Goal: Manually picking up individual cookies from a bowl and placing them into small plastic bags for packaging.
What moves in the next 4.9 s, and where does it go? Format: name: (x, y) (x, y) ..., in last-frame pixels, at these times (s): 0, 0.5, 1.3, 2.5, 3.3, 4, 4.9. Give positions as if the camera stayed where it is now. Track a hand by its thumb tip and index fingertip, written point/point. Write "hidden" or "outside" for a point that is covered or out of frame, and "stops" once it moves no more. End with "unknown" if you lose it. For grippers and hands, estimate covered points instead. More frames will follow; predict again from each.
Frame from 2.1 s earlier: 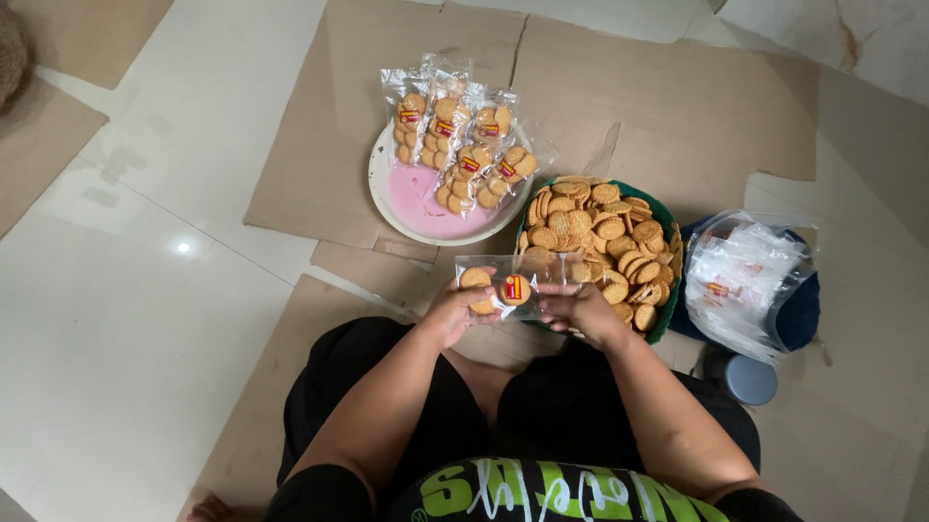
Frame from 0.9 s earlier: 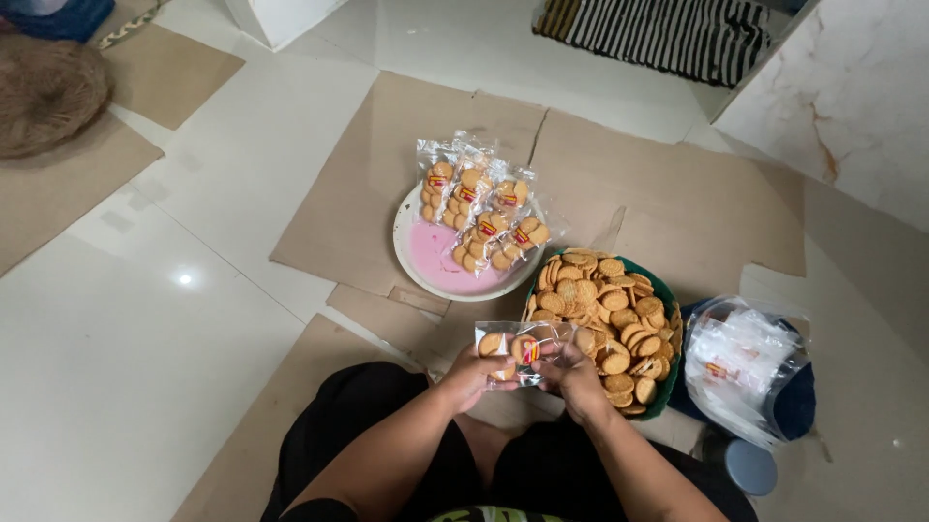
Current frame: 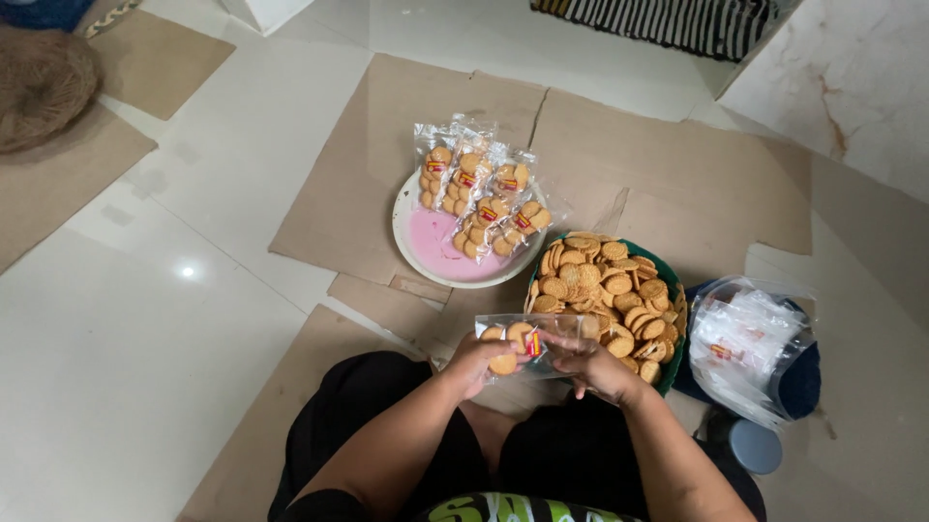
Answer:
clear zip bag with red and yellow label: (534, 345) (519, 333) (485, 295) (497, 295) (509, 315) (508, 322) (518, 323)
round golden cookie: (523, 338) (512, 327) (469, 288) (477, 290) (493, 309) (499, 318) (510, 317)
round golden cookie: hidden hidden hidden (574, 318) (591, 298) (579, 312) (550, 329)
left hand: (523, 344)/(519, 334) (515, 335)/(508, 330) (466, 294)/(464, 290) (474, 299)/(475, 287) (494, 320)/(490, 307) (497, 327)/(492, 311) (508, 342)/(501, 325)
right hand: (549, 363)/(536, 328) (562, 332)/(556, 313) (592, 317)/(598, 309) (578, 320)/(582, 316) (591, 304)/(612, 293) (585, 312)/(597, 301) (543, 338)/(553, 309)

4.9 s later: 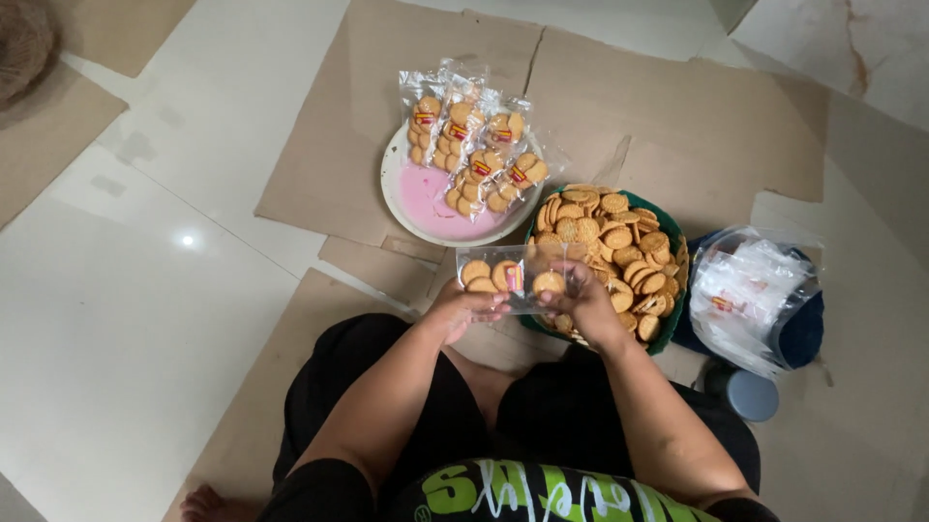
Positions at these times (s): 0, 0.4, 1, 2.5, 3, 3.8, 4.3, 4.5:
clear zip bag with red and yellow label: (515, 280) (515, 282) (517, 284) (520, 294) (523, 298) stops
round golden cookie: (549, 286) (540, 290) (537, 294) (506, 301) (503, 303) (496, 304) (499, 308) (500, 312)
left hand: (505, 300)/(498, 283) (503, 293)/(496, 284) (503, 292)/(497, 283) (500, 288)/(506, 291) (485, 270)/(502, 286) (495, 286)/(493, 287) (497, 291)/(494, 291) (502, 295)/(499, 293)
right hand: (541, 295)/(552, 265) (540, 302)/(548, 269) (536, 301)/(544, 275) (540, 315)/(529, 271) (547, 325)/(532, 288) (539, 329)/(523, 290) (541, 323)/(523, 302) (545, 330)/(522, 303)

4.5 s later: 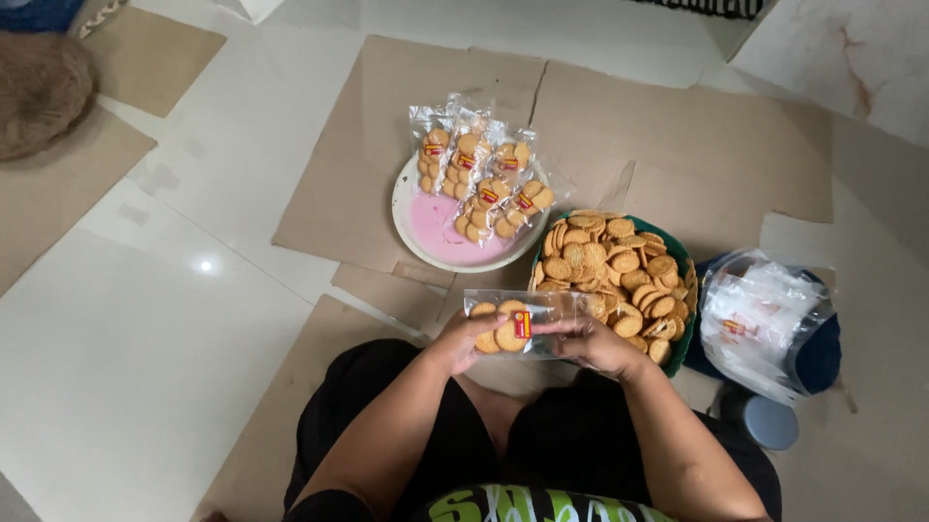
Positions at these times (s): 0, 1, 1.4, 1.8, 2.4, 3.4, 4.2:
clear zip bag with red and yellow label: (528, 325) (535, 308) (513, 293) (516, 290) (524, 303) (542, 332) (545, 328)
round golden cookie: (511, 312) (502, 308) (486, 293) (490, 287) (502, 297) (519, 317) (523, 316)
round golden cookie: (511, 335) (514, 336) (496, 317) (497, 312) (508, 322) (519, 344) (521, 342)
round golden cookie: hidden hidden hidden (592, 288) (603, 275) (601, 347) (596, 340)
left hand: (512, 317)/(509, 315) (501, 322)/(502, 302) (483, 306)/(488, 289) (487, 301)/(490, 285) (503, 310)/(504, 295) (511, 333)/(523, 318) (514, 329)/(524, 314)
right hand: (556, 352)/(532, 326) (563, 310)/(566, 292) (561, 306)/(571, 288) (595, 297)/(607, 281) (606, 278)/(624, 263) (619, 361)/(626, 343) (611, 367)/(612, 330)

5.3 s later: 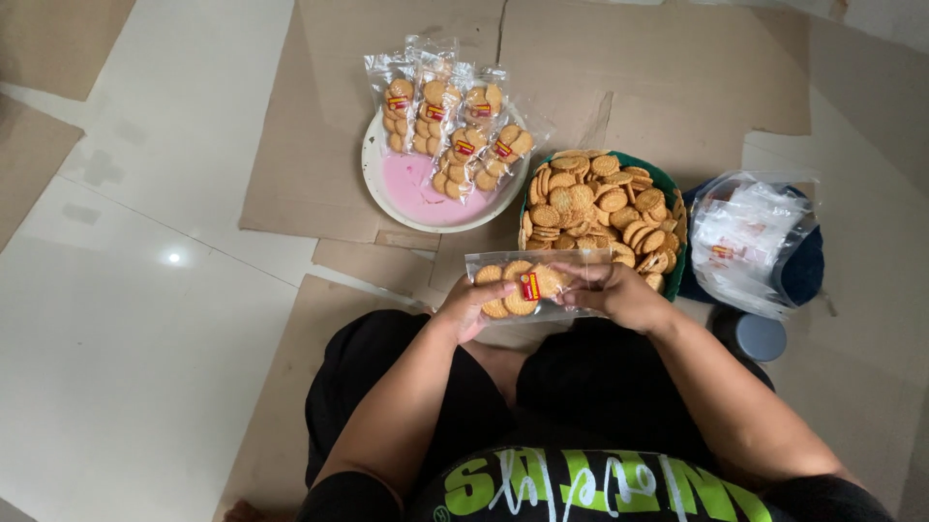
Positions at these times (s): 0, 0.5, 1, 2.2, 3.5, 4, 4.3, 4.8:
clear zip bag with red and yellow label: (537, 286) (521, 263) (508, 242) (508, 237) (522, 255) (524, 254) (525, 262) (531, 279)
round golden cookie: (520, 299) (508, 283) (494, 267) (493, 264) (503, 278) (505, 279) (509, 282) (514, 294)
round golden cookie: (544, 281) (520, 253) (500, 235) (500, 233) (513, 246) (514, 249) (521, 254) (531, 270)
round golden cookie: hidden hidden hidden hidden (614, 221) (614, 223) (589, 245) (567, 288)
left hand: (519, 290)/(518, 277) (505, 269)/(507, 259) (481, 254)/(484, 247) (482, 254)/(484, 246) (494, 268)/(494, 252) (497, 271)/(497, 256) (503, 274)/(502, 260) (511, 283)/(511, 266)
right hand: (564, 299)/(549, 261) (565, 254)/(555, 240) (601, 281)/(602, 268) (621, 278)/(624, 266) (623, 223)/(633, 209) (621, 223)/(635, 209) (598, 245)/(604, 227) (565, 290)/(547, 264)

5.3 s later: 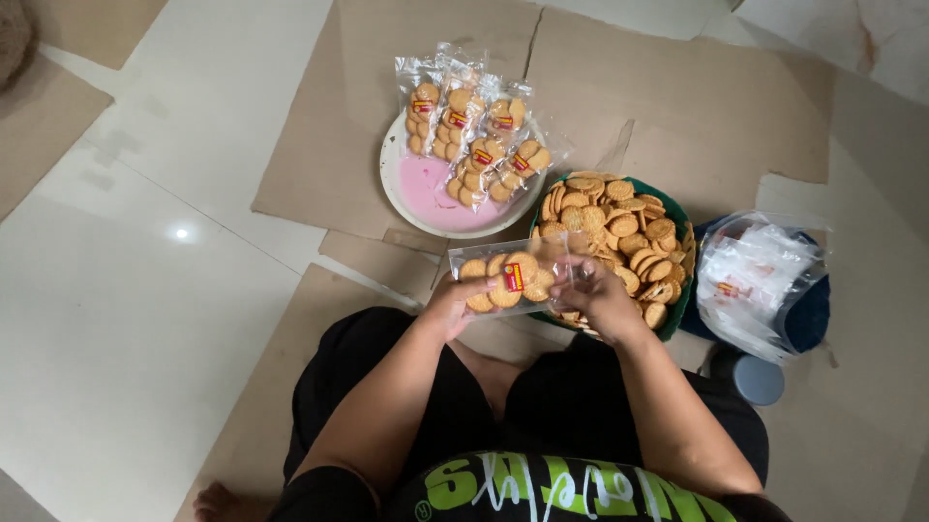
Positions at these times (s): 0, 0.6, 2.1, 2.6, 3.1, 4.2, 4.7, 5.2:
clear zip bag with red and yellow label: (512, 276) (514, 274) (530, 288) (533, 290) (534, 281) stops
round golden cookie: (521, 267) (521, 266) (533, 278) (536, 281) (533, 269) hidden hidden hidden
round golden cookie: (539, 284) (539, 285) (553, 293) (544, 304) (542, 289) stops
right hand: (553, 294)/(558, 261) (576, 282)/(578, 264) (574, 307)/(568, 293) (565, 303)/(556, 290) (557, 283)/(555, 275) (597, 287)/(602, 257) (609, 297)/(611, 248) (604, 293)/(608, 270)

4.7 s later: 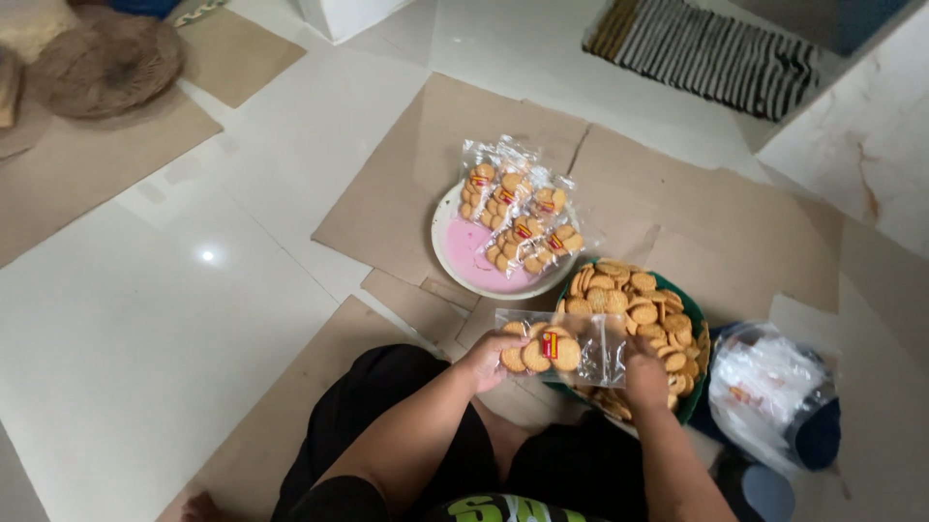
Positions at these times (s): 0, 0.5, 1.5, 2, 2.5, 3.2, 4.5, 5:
right hand: (621, 388)/(627, 340) (616, 381)/(623, 359) (627, 394)/(633, 361) (625, 398)/(637, 361) (642, 391)/(640, 362) (642, 359)/(670, 338) (660, 355)/(658, 348) (664, 344)/(664, 344)

